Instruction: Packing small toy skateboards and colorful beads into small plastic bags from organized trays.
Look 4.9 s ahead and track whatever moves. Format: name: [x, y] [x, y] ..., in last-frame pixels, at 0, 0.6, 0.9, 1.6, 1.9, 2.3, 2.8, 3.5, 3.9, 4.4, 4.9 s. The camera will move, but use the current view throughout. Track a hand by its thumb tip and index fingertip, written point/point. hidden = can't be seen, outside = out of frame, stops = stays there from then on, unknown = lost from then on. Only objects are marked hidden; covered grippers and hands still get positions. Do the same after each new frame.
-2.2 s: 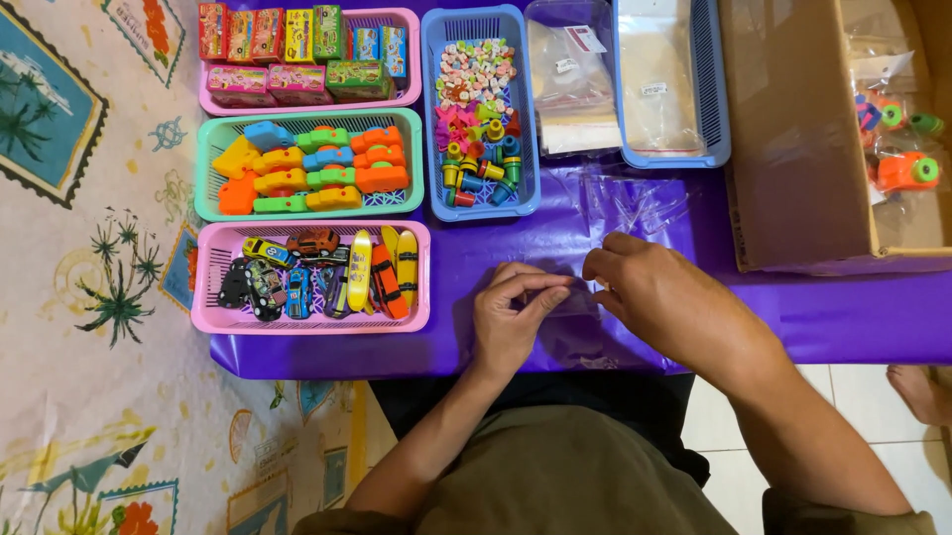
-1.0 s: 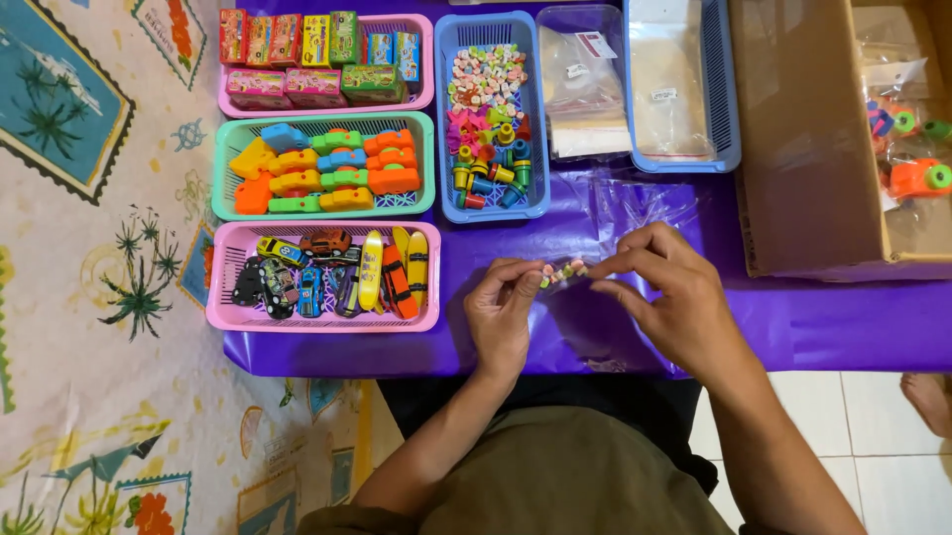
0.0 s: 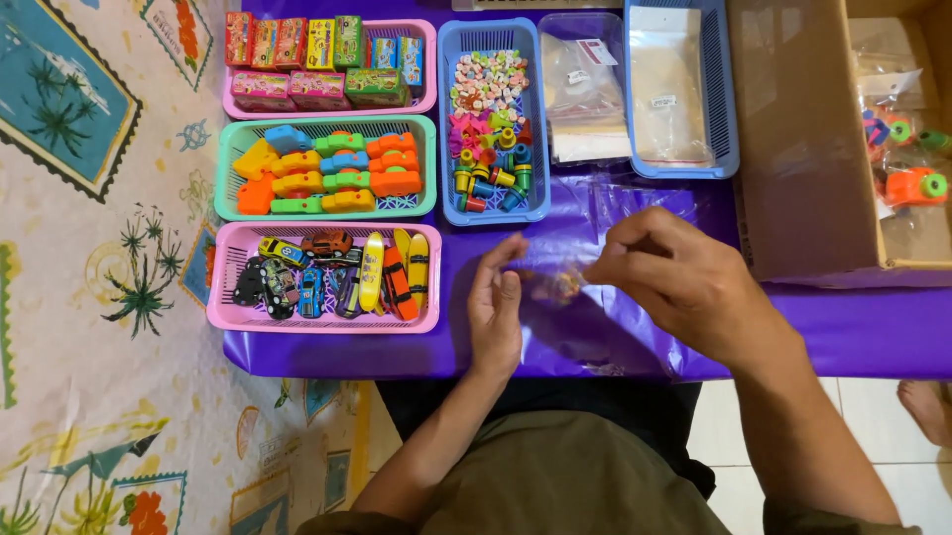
small clear plastic bag with colorful beads: [559, 282] [550, 281] [550, 281] [563, 276] [564, 273] [559, 277] [553, 298] [544, 308] stops
left hand: [512, 270]/[515, 236] [551, 290]/[544, 276] [548, 278]/[537, 257] [552, 280]/[539, 250] [548, 281]/[542, 263] [537, 285]/[531, 258] [535, 305]/[523, 268] [521, 304]/[530, 283] [515, 306]/[523, 285] [514, 306]/[522, 286] [510, 313]/[523, 288]
right hand: [604, 264]/[589, 280] [667, 242]/[676, 199] [571, 290]/[576, 270] [582, 277]/[585, 271] [586, 276]/[587, 270] [580, 284]/[587, 281] [576, 315]/[580, 300] [529, 263]/[522, 257] [513, 263]/[511, 259] [513, 253]/[511, 249] [516, 266]/[516, 260]

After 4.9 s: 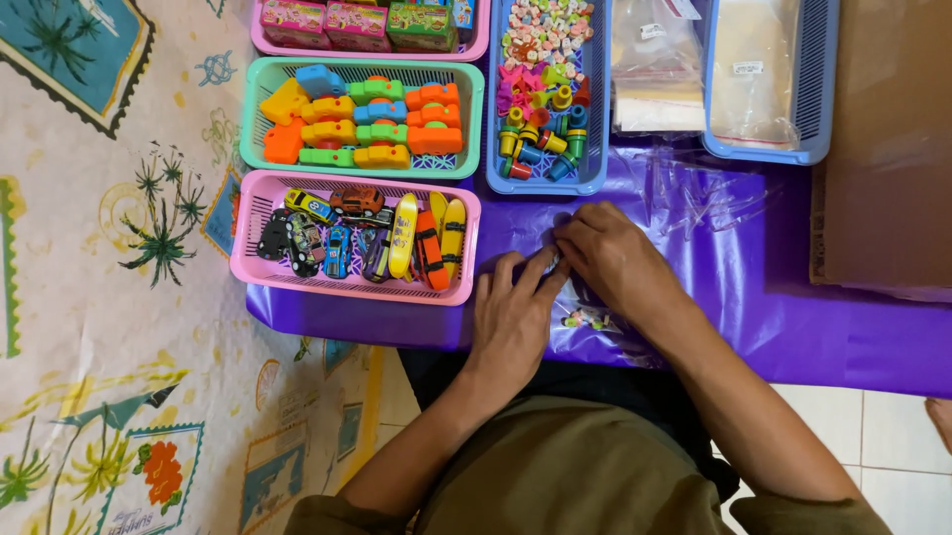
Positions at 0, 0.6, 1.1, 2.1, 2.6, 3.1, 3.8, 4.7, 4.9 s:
small clear plastic bag with colorful beads: [580, 297] [584, 299] [600, 280] [602, 278] [595, 284] [597, 286] stops
thin clear adhesive backing strip: hidden [566, 253] [677, 202] hidden hidden hidden hidden hidden hidden
left hand: [550, 297]/[566, 271] [559, 303]/[563, 273] [566, 294]/[562, 260] [579, 263]/[547, 214] [576, 271]/[558, 223] [573, 271]/[568, 228] [584, 267]/[576, 239] [573, 253]/[591, 248] [567, 257]/[588, 249]
right hand: [559, 246]/[560, 239] [561, 238]/[567, 233] [723, 177]/[721, 178] [764, 202]/[761, 174] [610, 254]/[608, 209] [607, 264]/[606, 231] [619, 254]/[616, 243] [626, 251]/[619, 247] [627, 253]/[621, 247]

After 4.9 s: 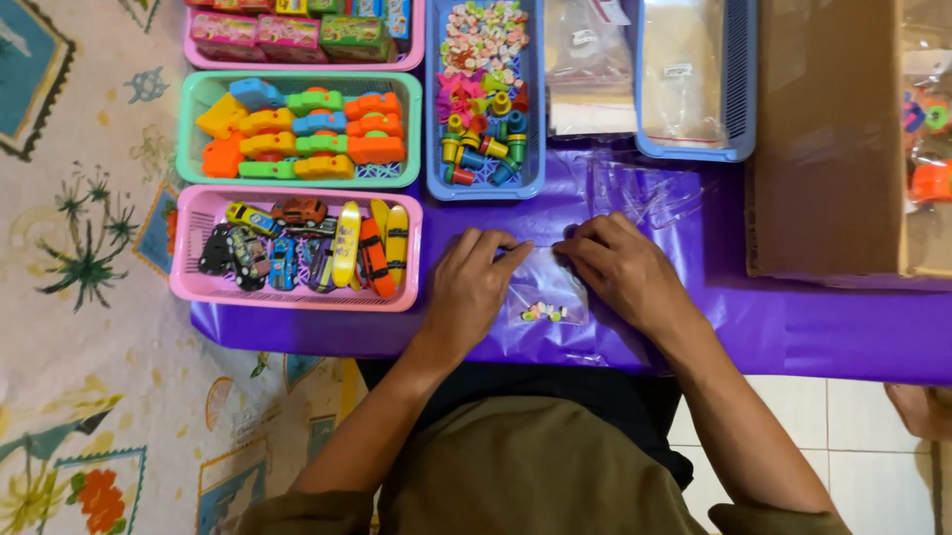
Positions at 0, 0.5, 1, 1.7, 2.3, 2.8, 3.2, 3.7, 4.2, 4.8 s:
left hand: [510, 259]/[529, 250] [513, 263]/[525, 252] [505, 266]/[524, 248] [507, 265]/[520, 251] [507, 266]/[521, 251] [504, 271]/[522, 250] [501, 286]/[534, 253] [495, 287]/[527, 249] [506, 296]/[532, 265] [497, 301]/[522, 262]
right hand: [568, 253]/[560, 247] [571, 255]/[561, 253] [576, 261]/[561, 252] [576, 271]/[561, 256] [585, 273]/[565, 254] [608, 280]/[581, 261] [569, 284]/[541, 270] [617, 276]/[576, 261] [583, 280]/[546, 263] [629, 277]/[584, 259]

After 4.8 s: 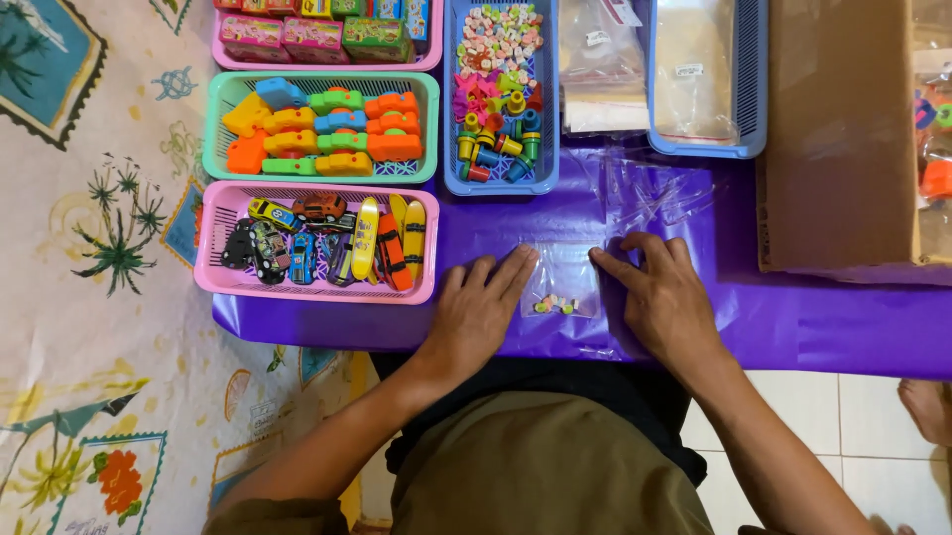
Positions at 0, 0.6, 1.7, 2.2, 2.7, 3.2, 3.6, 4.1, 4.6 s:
small clear plastic bag with colorful beads: [561, 281] [560, 278] [570, 276] [573, 273] [576, 277] [577, 276] [591, 268] [609, 276] [617, 293]
left hand: [508, 296]/[534, 257] [514, 295]/[541, 255] [559, 270]/[561, 238] [549, 266]/[549, 213] [560, 269]/[556, 207] [557, 266]/[549, 204] [580, 267]/[568, 204] [596, 289]/[583, 208] [592, 290]/[576, 211]
right hand: [639, 273]/[594, 254] [613, 277]/[568, 253] [590, 260]/[596, 231] [598, 267]/[604, 239] [579, 272]/[588, 236] [604, 269]/[608, 231] [599, 274]/[609, 233] [624, 281]/[634, 241] [653, 297]/[665, 257]

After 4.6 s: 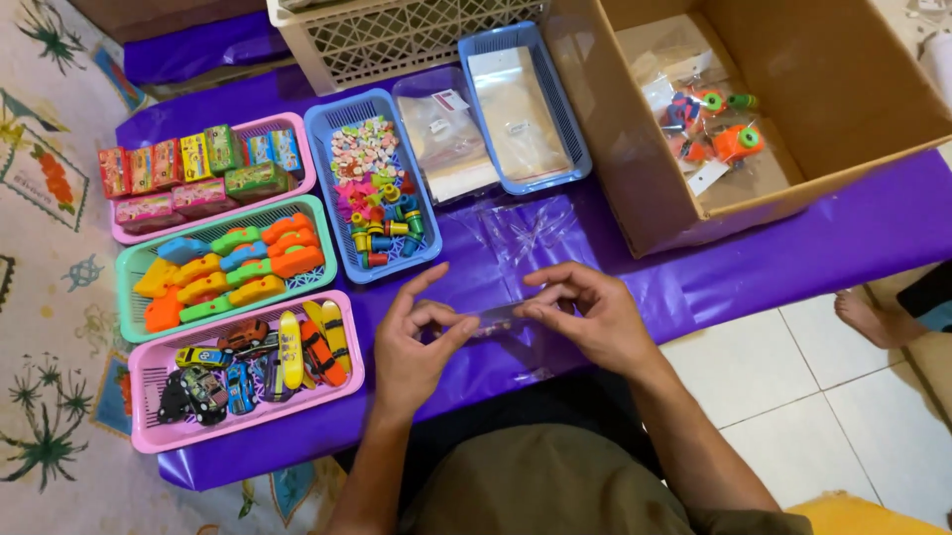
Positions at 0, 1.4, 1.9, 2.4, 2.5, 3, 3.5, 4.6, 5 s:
small clear plastic bag with colorful beads: [498, 320] [489, 329] [502, 291] [504, 290] [503, 290] [507, 284] [498, 286] [537, 273] [774, 101]
left hand: [478, 324]/[444, 266] [467, 309]/[444, 260] [496, 330]/[488, 307] [495, 325]/[483, 303] [496, 328]/[480, 300] [496, 318]/[480, 279] [501, 327]/[490, 292] [506, 317]/[504, 293] [512, 315]/[515, 297]
right hand: [526, 313]/[522, 279] [499, 344]/[494, 325] [513, 321]/[515, 308] [508, 331]/[513, 310] [511, 328]/[514, 306] [529, 308]/[527, 300] [527, 307]/[521, 301] [563, 309]/[561, 283] [743, 136]/[759, 120]

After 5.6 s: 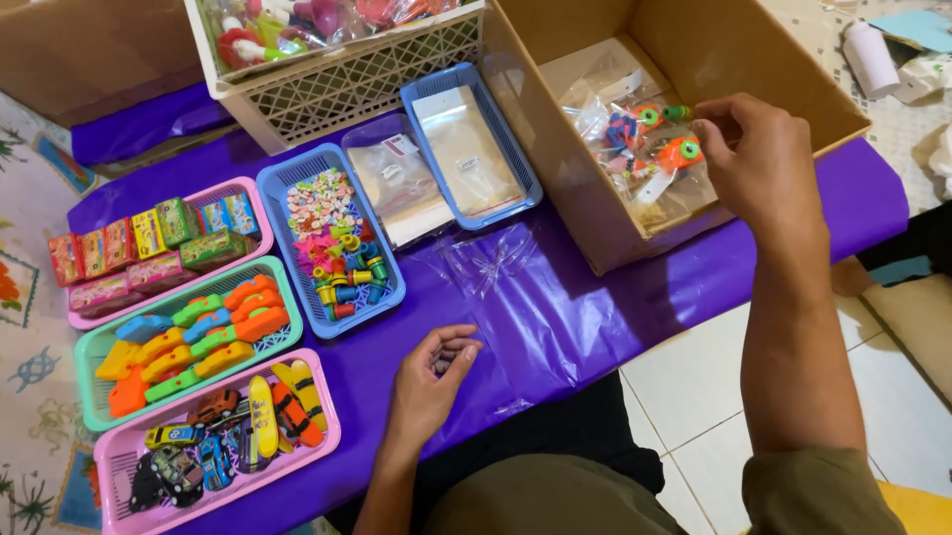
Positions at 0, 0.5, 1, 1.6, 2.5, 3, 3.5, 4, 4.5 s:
empty small clear plastic bag: hidden hidden hidden hidden hidden [389, 217] [423, 257] [430, 342] [453, 359]
left hand: [473, 348]/[475, 331] [424, 352]/[414, 322] [427, 367]/[404, 332] [415, 367]/[393, 334] [417, 365]/[398, 328] [418, 364]/[401, 328] [413, 364]/[390, 326] [410, 357]/[393, 322] [415, 379]/[394, 345]
right hand: [702, 125]/[696, 118] [472, 274]/[456, 269] [405, 208]/[390, 198] [392, 212]/[386, 203] [394, 229]/[388, 221] [397, 237]/[390, 224] [420, 204]/[412, 204] [442, 318]/[439, 297] [450, 355]/[440, 326]

